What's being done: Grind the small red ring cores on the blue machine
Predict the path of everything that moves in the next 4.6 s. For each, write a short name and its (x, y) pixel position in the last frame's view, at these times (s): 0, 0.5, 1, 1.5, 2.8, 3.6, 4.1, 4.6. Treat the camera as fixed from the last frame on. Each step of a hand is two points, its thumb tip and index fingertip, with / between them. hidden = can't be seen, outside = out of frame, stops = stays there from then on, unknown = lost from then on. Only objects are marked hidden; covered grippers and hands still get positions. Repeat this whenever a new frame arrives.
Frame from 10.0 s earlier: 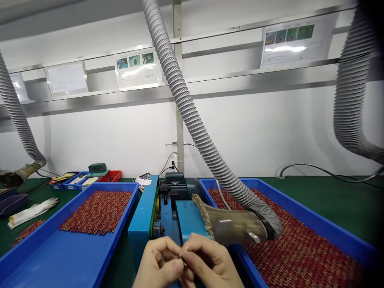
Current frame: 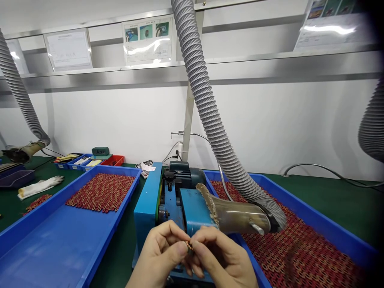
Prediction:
small red wire-wound ring core: (190, 247) (191, 247) (189, 246) (187, 246) (183, 240) (177, 246) (174, 250) (172, 251)
left hand: (189, 242)/(188, 245) (193, 241)/(189, 246) (189, 238)/(186, 244) (191, 239)/(187, 245) (184, 240)/(187, 234) (193, 255)/(190, 259) (183, 242)/(187, 252) (178, 242)/(186, 252)

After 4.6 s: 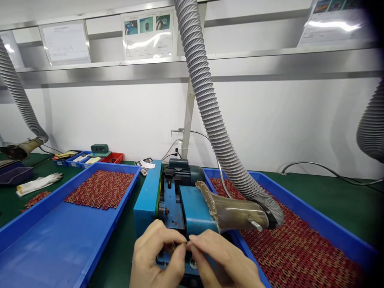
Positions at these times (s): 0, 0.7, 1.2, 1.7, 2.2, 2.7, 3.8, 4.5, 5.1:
small red wire-wound ring core: (172, 248) hidden hidden hidden hidden hidden (178, 236) (184, 236) (177, 241)
left hand: (178, 239)/(186, 249) (177, 239)/(184, 248) (179, 239)/(187, 249) (177, 240)/(187, 251) (178, 240)/(187, 252) (182, 244)/(192, 250) (175, 225)/(178, 230) (180, 254)/(182, 232) (155, 216)/(157, 226)
right hand: (194, 243)/(192, 240) (193, 246)/(187, 243) (191, 248)/(188, 244) (193, 247)/(190, 245) (201, 243)/(198, 263) (205, 233)/(204, 268) (179, 236)/(180, 229) (187, 235)/(186, 227) (185, 237)/(180, 234)

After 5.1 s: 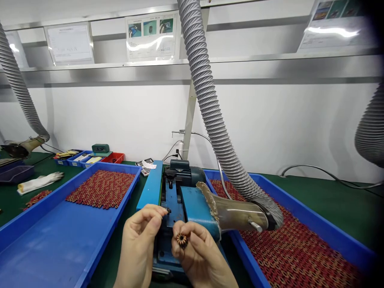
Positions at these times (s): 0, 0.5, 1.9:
small red wire-wound ring core: (181, 239) (188, 231) (185, 239)
left hand: (159, 215)/(161, 225) (180, 243)/(179, 223) (170, 228)/(180, 235)
right hand: (190, 234)/(184, 232) (191, 231)/(188, 222) (188, 244)/(188, 230)

